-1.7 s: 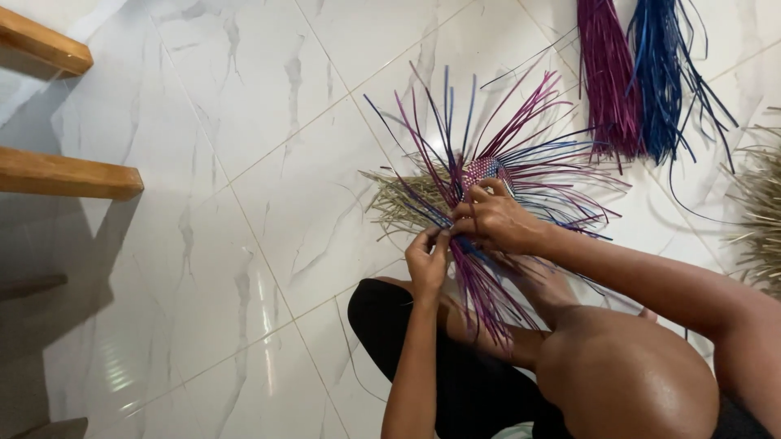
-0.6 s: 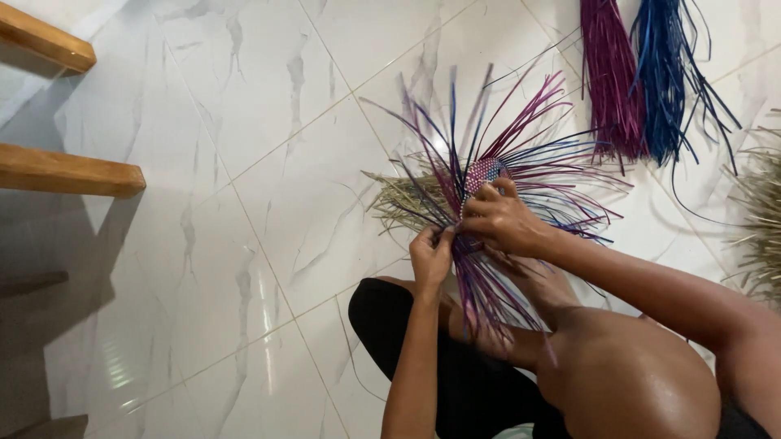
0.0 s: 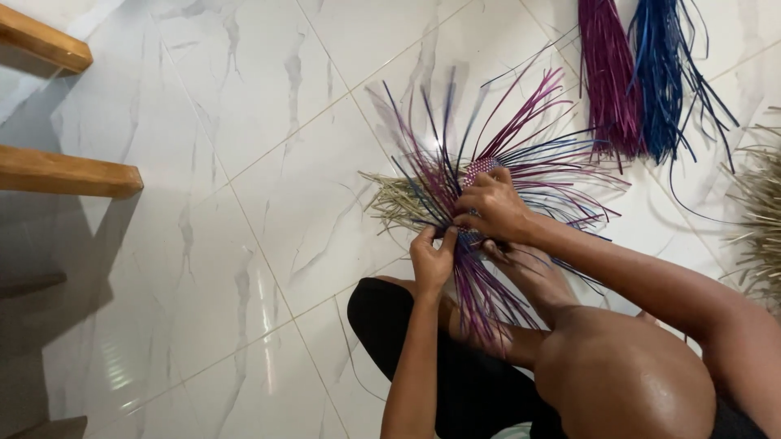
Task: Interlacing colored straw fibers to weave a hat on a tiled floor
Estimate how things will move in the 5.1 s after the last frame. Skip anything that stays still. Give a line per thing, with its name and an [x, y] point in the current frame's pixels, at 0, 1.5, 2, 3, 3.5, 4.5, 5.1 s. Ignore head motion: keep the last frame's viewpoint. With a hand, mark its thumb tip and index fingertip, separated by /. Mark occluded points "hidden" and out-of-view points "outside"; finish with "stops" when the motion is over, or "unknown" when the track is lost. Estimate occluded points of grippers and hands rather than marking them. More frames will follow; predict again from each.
left hand: [454, 230]/[453, 233] [461, 226]/[453, 231] [450, 229]/[451, 237] [451, 236]/[447, 231] [457, 227]/[453, 223] [452, 212]/[450, 208] [451, 217]/[451, 220]
right hand: [451, 223]/[462, 212] [468, 223]/[467, 221] [452, 268]/[435, 268] [473, 231]/[473, 240] [477, 221]/[478, 227] [551, 180]/[548, 170] [471, 217]/[455, 210]

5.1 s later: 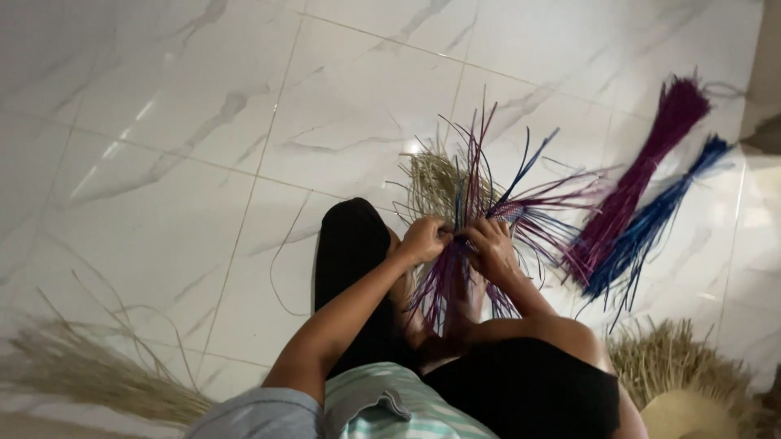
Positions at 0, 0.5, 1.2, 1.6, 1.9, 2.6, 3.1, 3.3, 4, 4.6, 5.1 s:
left hand: [452, 236]/[447, 238] [451, 231]/[444, 235] [454, 229]/[446, 225] [459, 228]/[459, 226] [458, 229]/[458, 226] [460, 226]/[461, 227] [462, 232]/[456, 231] [464, 230]/[454, 236] [467, 231]/[455, 235] [471, 232]/[458, 234] [473, 234]/[456, 239]
right hand: [461, 249]/[459, 235] [456, 233]/[464, 231] [459, 226]/[468, 222] [465, 226]/[473, 225] [466, 229]/[474, 228] [470, 221]/[476, 220] [473, 233]/[472, 233] [472, 227]/[483, 225] [473, 227]/[481, 223] [478, 223]/[482, 218] [475, 229]/[484, 225]

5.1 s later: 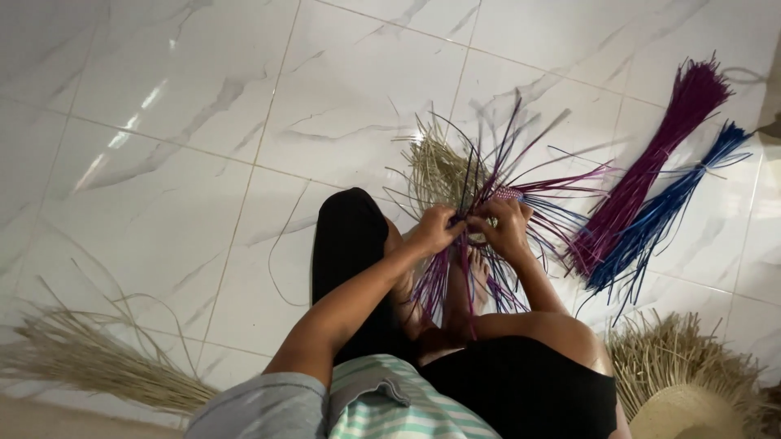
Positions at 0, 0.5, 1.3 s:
partly woven purple and blue straw hat: [491, 209] [495, 213] [504, 223]
left hand: [466, 226]/[449, 229] [479, 218]/[450, 219] [494, 234]/[468, 235]
right hand: [469, 221]/[478, 217] [465, 245]/[471, 229] [534, 329]/[527, 322]

